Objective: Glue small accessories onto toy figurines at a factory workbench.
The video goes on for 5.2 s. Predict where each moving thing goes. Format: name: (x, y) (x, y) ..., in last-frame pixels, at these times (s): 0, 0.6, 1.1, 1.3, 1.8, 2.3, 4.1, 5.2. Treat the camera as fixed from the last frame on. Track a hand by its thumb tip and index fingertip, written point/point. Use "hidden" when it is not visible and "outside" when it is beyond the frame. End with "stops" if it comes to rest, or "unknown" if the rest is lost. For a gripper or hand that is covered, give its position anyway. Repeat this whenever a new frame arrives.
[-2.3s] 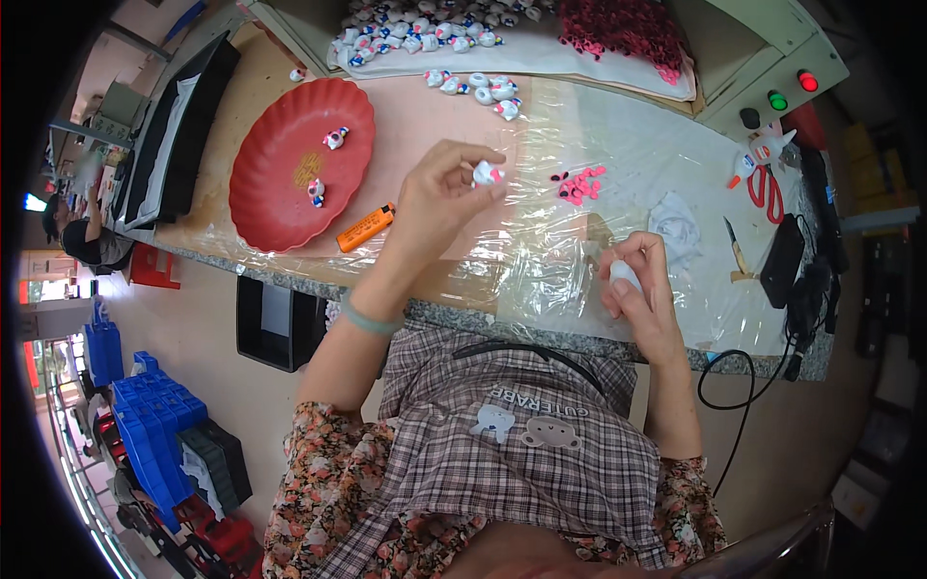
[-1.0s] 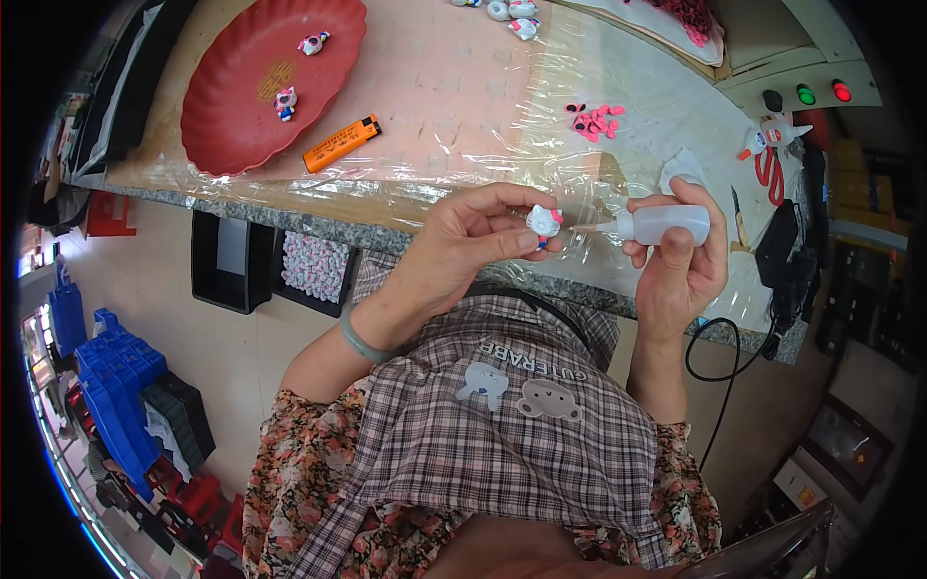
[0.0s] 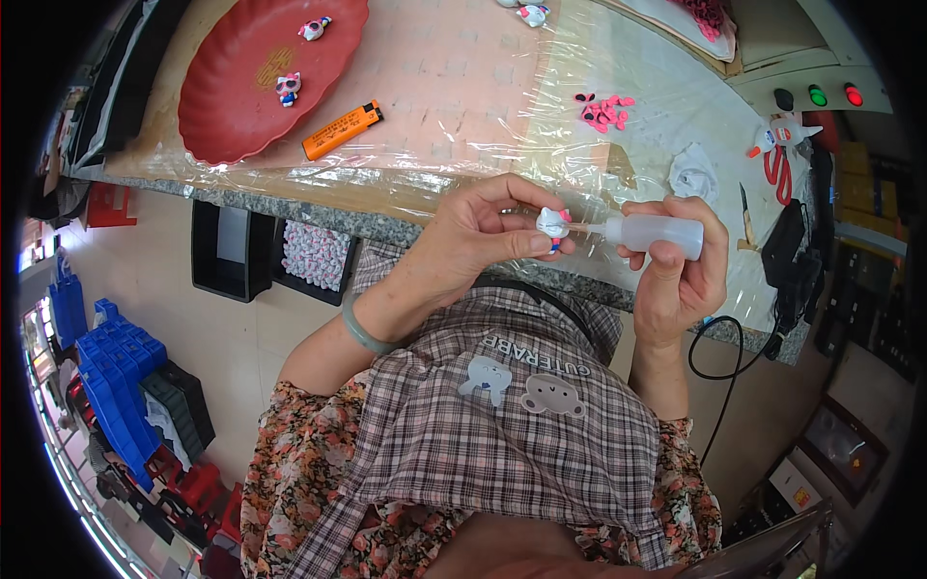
translucent glue bottle: (655, 236) (660, 241) (654, 242) (661, 238) (665, 238) (662, 244) (607, 122) (666, 154)
white cat figurine: (553, 227) (549, 224) (546, 220) (548, 221) (550, 223) (545, 218) (533, 204) (539, 202)
right hand: (659, 236)/(671, 197) (659, 245)/(678, 207) (649, 244)/(670, 210) (660, 242)/(674, 204) (666, 241)/(684, 203) (661, 245)/(681, 211) (596, 124)/(597, 102) (624, 155)/(623, 143)

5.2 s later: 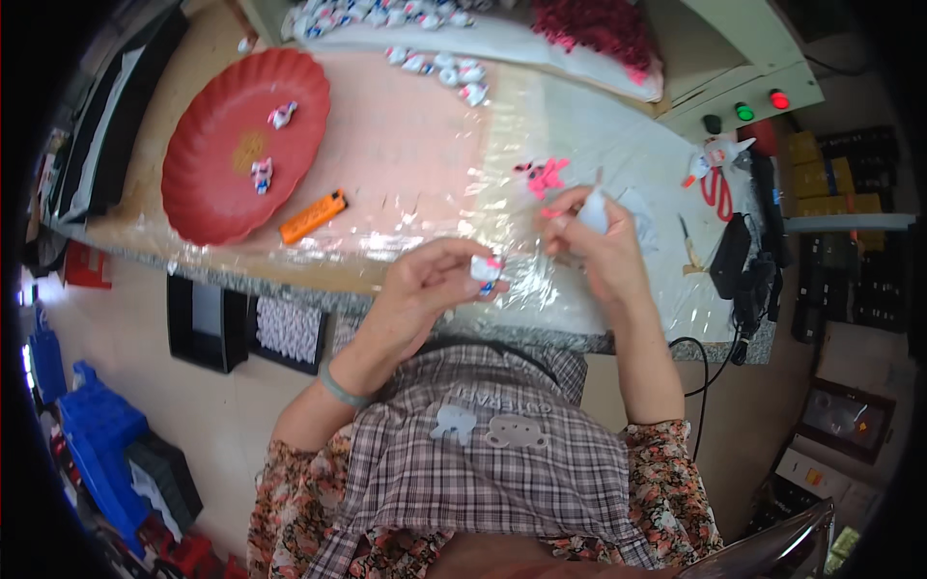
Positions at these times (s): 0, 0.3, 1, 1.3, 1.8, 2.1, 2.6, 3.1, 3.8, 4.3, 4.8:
translucent glue bottle: (594, 211) (581, 231) (566, 262) (548, 270) (546, 270) (543, 279) (535, 276) (532, 279) (536, 268) (537, 267) (528, 267)
tiny pink sunglasses: (550, 214) (534, 232) (514, 266) (496, 282) (497, 285) (496, 285) hidden hidden (485, 275) (487, 274) hidden
right hand: (557, 219)/(555, 209) (541, 236)/(541, 230) (527, 268)/(528, 261) (509, 285)/(518, 273) (507, 283)/(517, 277) (504, 284)/(516, 276) (497, 282)/(511, 265) (497, 283)/(509, 266) (496, 272)/(505, 256) (498, 275)/(502, 260) (492, 267)/(500, 255)

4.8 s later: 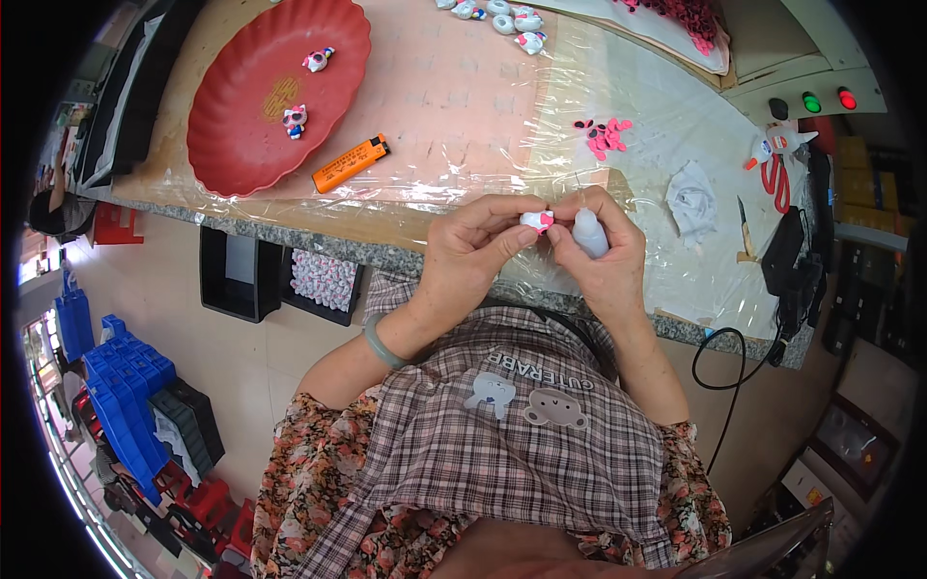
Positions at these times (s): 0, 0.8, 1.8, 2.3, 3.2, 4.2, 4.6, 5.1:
translucent glue bottle: (589, 232) (640, 242) (655, 247) (678, 231) (676, 257) (668, 266) stops
white cat figurine: (536, 220) hidden (325, 124) stops
white cat figurine: hidden hidden (553, 155) (560, 224) (565, 233) stops
left hand: (532, 230)/(541, 203) (323, 109)/(324, 79) (550, 171)/(558, 136) (555, 236)/(564, 197) (556, 246)/(570, 210) (554, 249)/(560, 214) stops
right hand: (551, 228)/(560, 215) (604, 234)/(607, 223) (642, 250)/(655, 220) (655, 240)/(684, 196) (670, 265)/(702, 204) (649, 276)/(689, 230) (659, 276)/(697, 227) (645, 272)/(683, 231)

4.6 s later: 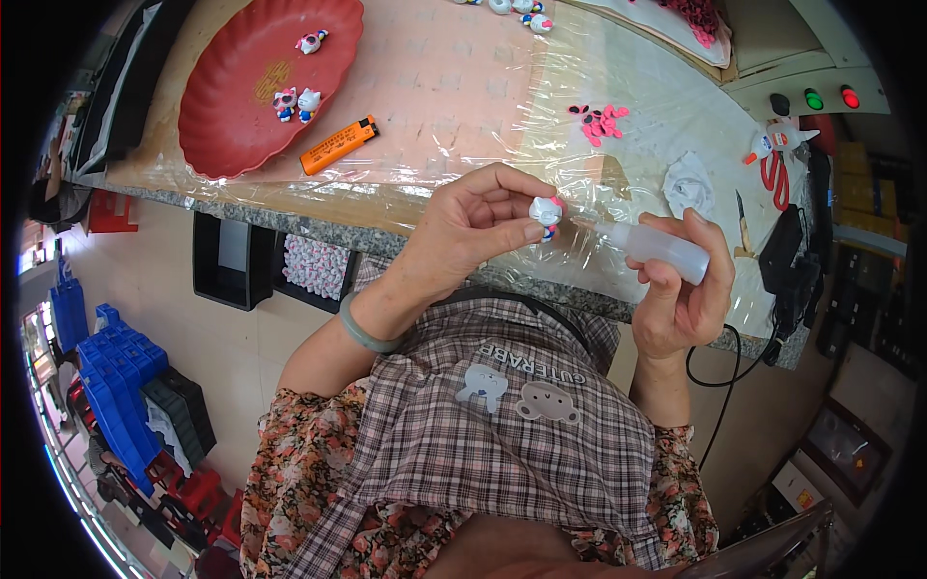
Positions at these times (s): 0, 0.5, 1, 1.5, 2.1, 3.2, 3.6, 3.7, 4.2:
translucent glue bottle: (662, 250) (656, 250) (663, 251) (665, 251) (667, 253) (663, 255) (664, 255) (660, 254) (689, 229)
left hand: (541, 230)/(549, 194) (542, 226)/(550, 192) (542, 230)/(558, 197) (539, 225)/(558, 197) (534, 219)/(555, 194) (537, 225)/(563, 197) (534, 221)/(560, 192) (534, 219)/(561, 193) (527, 214)/(550, 187)
right hand: (653, 259)/(693, 209) (637, 255)/(678, 213) (658, 260)/(695, 207) (659, 258)/(698, 206) (660, 261)/(700, 210) (656, 262)/(693, 210) (652, 264)/(689, 216) (645, 262)/(682, 216) (684, 241)/(709, 191)

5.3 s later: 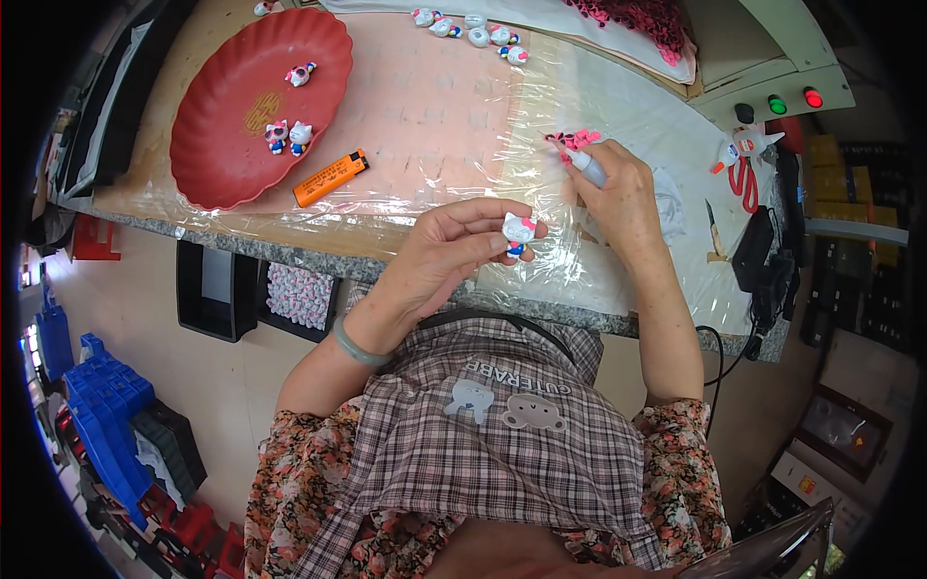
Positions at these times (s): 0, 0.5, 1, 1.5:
translucent glue bottle: (588, 168) (618, 201) (597, 240) (587, 248)
tiny pink sunglasses: hidden (569, 202) (542, 246) (537, 247)
left hand: (506, 238)/(527, 208) (509, 234)/(527, 205) (524, 250)/(537, 215) (532, 259)/(542, 223)
right hand: (576, 170)/(585, 150) (581, 203)/(576, 200) (558, 244)/(565, 238) (553, 249)/(561, 241)

